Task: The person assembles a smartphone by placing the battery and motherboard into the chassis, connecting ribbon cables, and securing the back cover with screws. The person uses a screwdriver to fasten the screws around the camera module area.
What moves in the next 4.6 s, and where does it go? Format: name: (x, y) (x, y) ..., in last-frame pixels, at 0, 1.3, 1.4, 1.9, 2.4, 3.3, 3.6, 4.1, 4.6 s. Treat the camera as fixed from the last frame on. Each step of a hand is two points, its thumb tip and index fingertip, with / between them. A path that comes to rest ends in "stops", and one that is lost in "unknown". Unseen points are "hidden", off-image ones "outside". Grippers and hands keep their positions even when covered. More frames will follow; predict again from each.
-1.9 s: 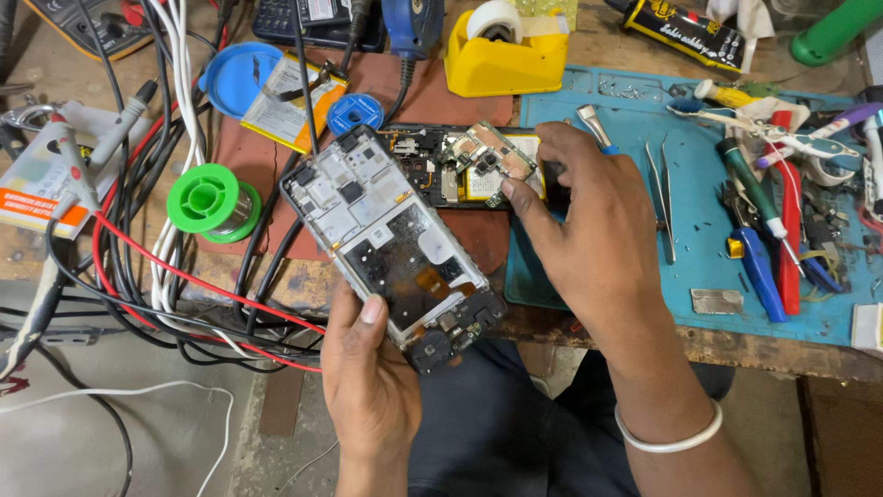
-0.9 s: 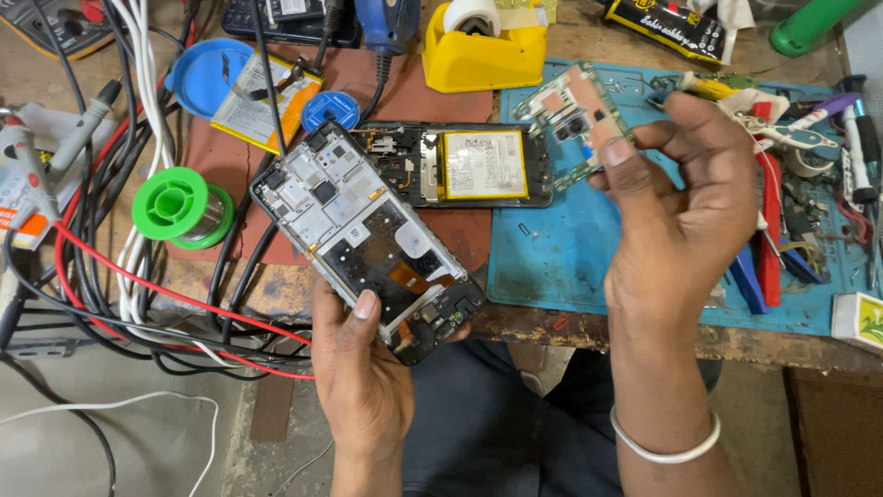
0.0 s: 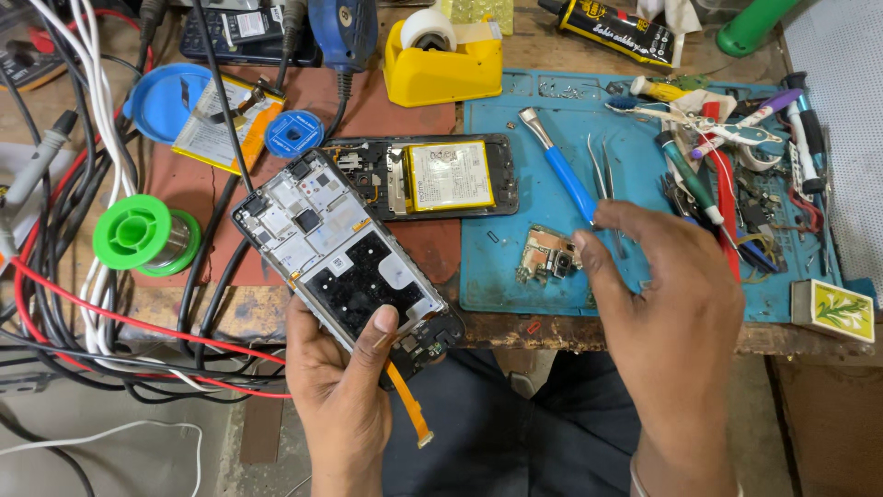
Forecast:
phone chassis with orange ribbon cables: (348, 266) (355, 279) (377, 292) (300, 349) (283, 357) (413, 371) stops
yellow-edged realme battery: (450, 175) (527, 160) (518, 198) (472, 341) (481, 352) (442, 403) stops
left hand: (384, 317)/(338, 270) (385, 326)/(349, 272) (399, 343)/(378, 290) (332, 403)/(302, 350) (317, 414)/(287, 363) (447, 471)/(414, 369) (409, 443)/(410, 369) (410, 443)/(419, 369) (413, 445)/(422, 374)
right hand: (581, 242)/(608, 209) (524, 192)/(555, 136) (513, 226)/(530, 170) (514, 372)/(488, 334) (484, 401)/(461, 362) (467, 407)/(467, 339) (455, 407)/(449, 341) (462, 403)/(461, 337) (461, 408)/(461, 344)

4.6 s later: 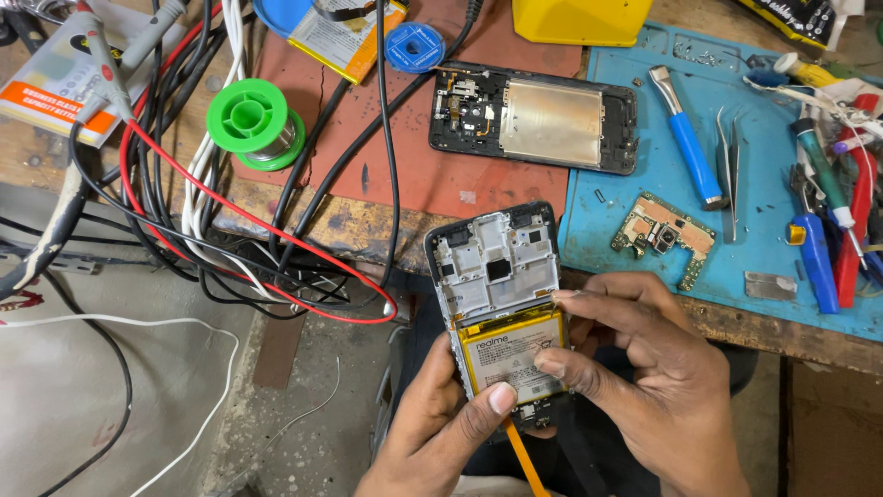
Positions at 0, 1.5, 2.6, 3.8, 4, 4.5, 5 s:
phone chassis with orange ribbon cables: (504, 318) (488, 330) (526, 345) (536, 355) (538, 353) (539, 363) (531, 369)
green and copper motherboard: (664, 235) (664, 235) (753, 201) (568, 287) (555, 295) (542, 312) (529, 322)
yellow-edged realme battery: (515, 355) (497, 361) (535, 377) (543, 381) (544, 380) (545, 399) (533, 406)
left hand: (503, 389)/(508, 324) (491, 379)/(483, 314) (527, 391)/(525, 334) (538, 386)/(537, 333) (542, 391)/(538, 330) (526, 380)/(539, 341) (484, 351)/(522, 342)
right hand: (549, 364)/(563, 300) (702, 262)/(725, 213) (778, 242)/(791, 219) (600, 321)/(619, 263) (577, 320)/(610, 238) (560, 343)/(594, 251) (555, 366)/(578, 270)

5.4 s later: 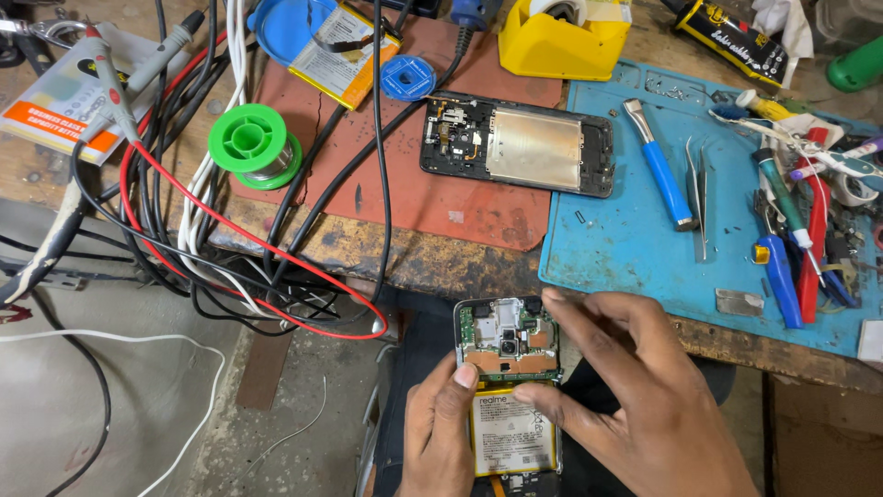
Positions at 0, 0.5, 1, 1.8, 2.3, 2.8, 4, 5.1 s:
phone chassis with orange ribbon cables: (510, 393) (496, 389) (496, 392) (518, 408) (519, 408) (514, 404) (521, 412) (535, 408)
green and copper motherboard: (508, 344) (488, 337) (491, 342) (516, 359) (519, 359) (510, 357) (522, 370) (534, 362)
yellow-edged realme battery: (513, 431) (500, 425) (501, 426) (517, 445) (520, 444) (520, 441) (521, 447) (537, 447)
left hand: (465, 362)/(502, 360) (440, 361)/(483, 343) (450, 365)/(488, 353) (470, 379)/(509, 369) (473, 379)/(512, 374) (495, 383)/(513, 363) (506, 394)/(519, 370) (510, 384)/(534, 371)
right hand: (531, 403)/(555, 294) (548, 390)/(555, 350) (568, 374)/(575, 325) (575, 365)/(572, 319) (571, 373)/(577, 326) (565, 402)/(553, 337) (562, 404)/(555, 373) (573, 408)/(559, 376)

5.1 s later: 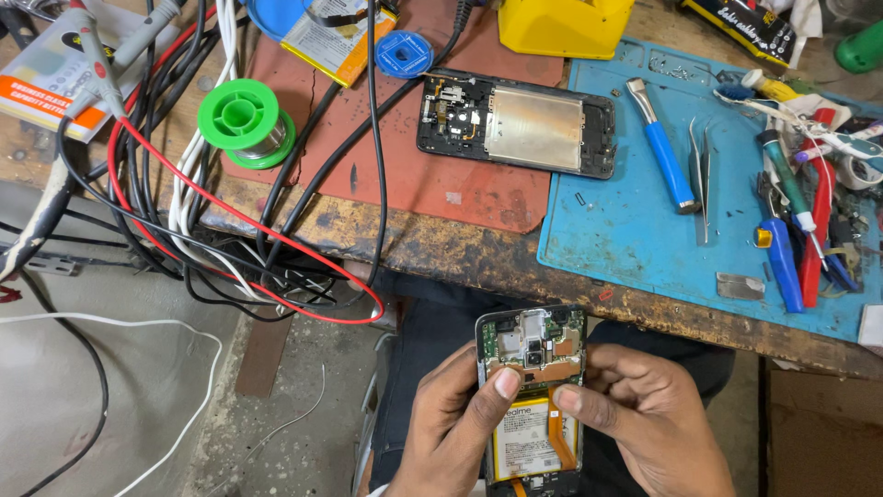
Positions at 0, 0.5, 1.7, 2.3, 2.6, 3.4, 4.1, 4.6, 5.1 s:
phone chassis with orange ribbon cables: (533, 398) (537, 406) (534, 398) (542, 408) (537, 408) (530, 401) (530, 402) (560, 296) (561, 224)
green and copper motherboard: (533, 352) (538, 359) (535, 349) (547, 359) (539, 356) (529, 348) (529, 351) (568, 238) (570, 170)
yellow-edged realme battery: (534, 436) (538, 443) (538, 431) (541, 439) (538, 440) (533, 432) (532, 434) (555, 336) (554, 266)
left hand: (508, 374)/(532, 360) (511, 382)/(539, 364) (505, 382)/(517, 367) (509, 392)/(523, 372) (513, 390)/(524, 375) (506, 378)/(516, 371) (504, 381)/(515, 369) (530, 281)/(544, 273) (541, 206)/(551, 197)
right hand: (571, 397)/(557, 366) (581, 384)/(569, 351) (577, 381)/(562, 341) (557, 381)/(565, 348) (558, 379)/(563, 351) (562, 393)/(553, 352) (565, 397)/(553, 357) (602, 290)/(601, 249) (599, 210)/(595, 184)

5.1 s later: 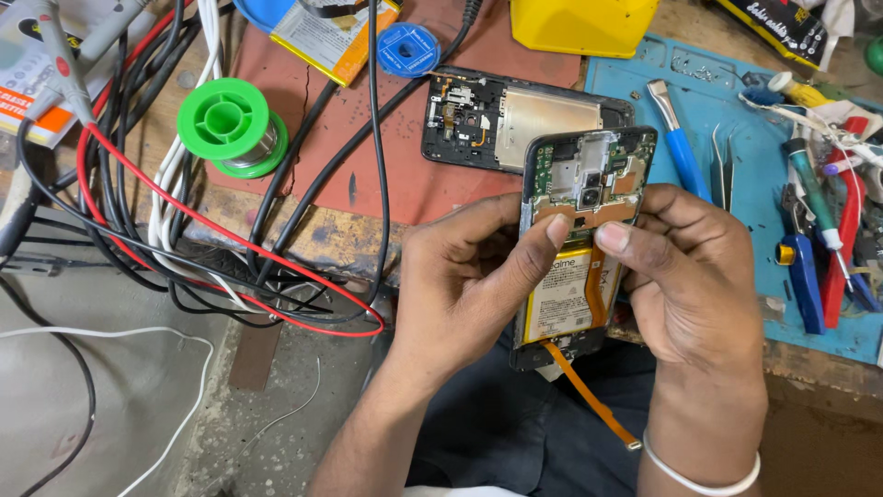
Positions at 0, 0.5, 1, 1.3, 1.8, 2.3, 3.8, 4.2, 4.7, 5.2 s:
phone chassis with orange ribbon cables: (575, 248) (580, 255) (578, 253) (589, 258) (572, 252) (574, 254) (554, 243) (566, 248) stops
green and copper motherboard: (588, 189) (592, 196) (590, 195) (602, 199) (584, 197) (585, 196) (561, 181) (578, 189) stops
yellow-edged realme battery: (566, 294) (573, 301) (572, 299) (578, 302) (565, 295) (567, 298) (549, 285) (560, 293) (561, 294) (557, 288)
left hand: (557, 234)/(566, 220) (562, 240)/(575, 220) (561, 240)/(568, 219) (585, 247)/(581, 212) (597, 279)/(571, 193) (564, 254)/(573, 225) (578, 253)/(555, 182) (582, 263)/(571, 194) (551, 244)/(557, 219) (579, 275)/(557, 184)
right hand: (616, 231)/(612, 201) (621, 242)/(618, 208) (621, 237)/(618, 203) (628, 238)/(633, 208) (613, 249)/(615, 204) (611, 249)/(608, 203) (601, 269)/(597, 199) (606, 233)/(596, 207) (608, 240)/(603, 207) (602, 244)/(600, 199)

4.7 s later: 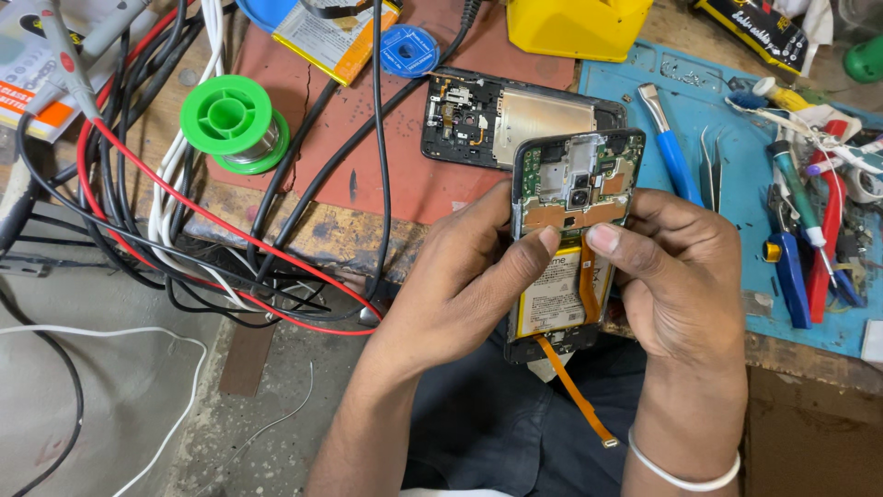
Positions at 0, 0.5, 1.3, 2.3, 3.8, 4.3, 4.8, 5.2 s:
phone chassis with orange ribbon cables: (566, 246) (564, 244) (564, 247) (562, 250) (605, 230) (611, 238) (606, 239) (603, 244)
green and copper motherboard: (577, 189) (574, 188) (577, 193) (572, 191) (626, 170) (633, 179) (627, 181) (628, 188)
yellow-edged realme battery: (559, 289) (554, 283) (556, 286) (556, 289) (588, 270) (592, 277) (587, 279) (585, 286)
left hand: (550, 238)/(555, 215) (577, 268)/(556, 180) (577, 270)/(558, 190) (575, 261)/(557, 195) (578, 299)/(561, 148) (579, 296)/(575, 173) (577, 298)/(572, 175) (577, 269)/(578, 182)
right hand: (604, 237)/(598, 206) (598, 240)/(596, 198) (599, 236)/(592, 195) (600, 242)/(595, 194) (632, 221)/(634, 190) (609, 228)/(619, 169) (599, 224)/(617, 175) (595, 229)/(620, 172)

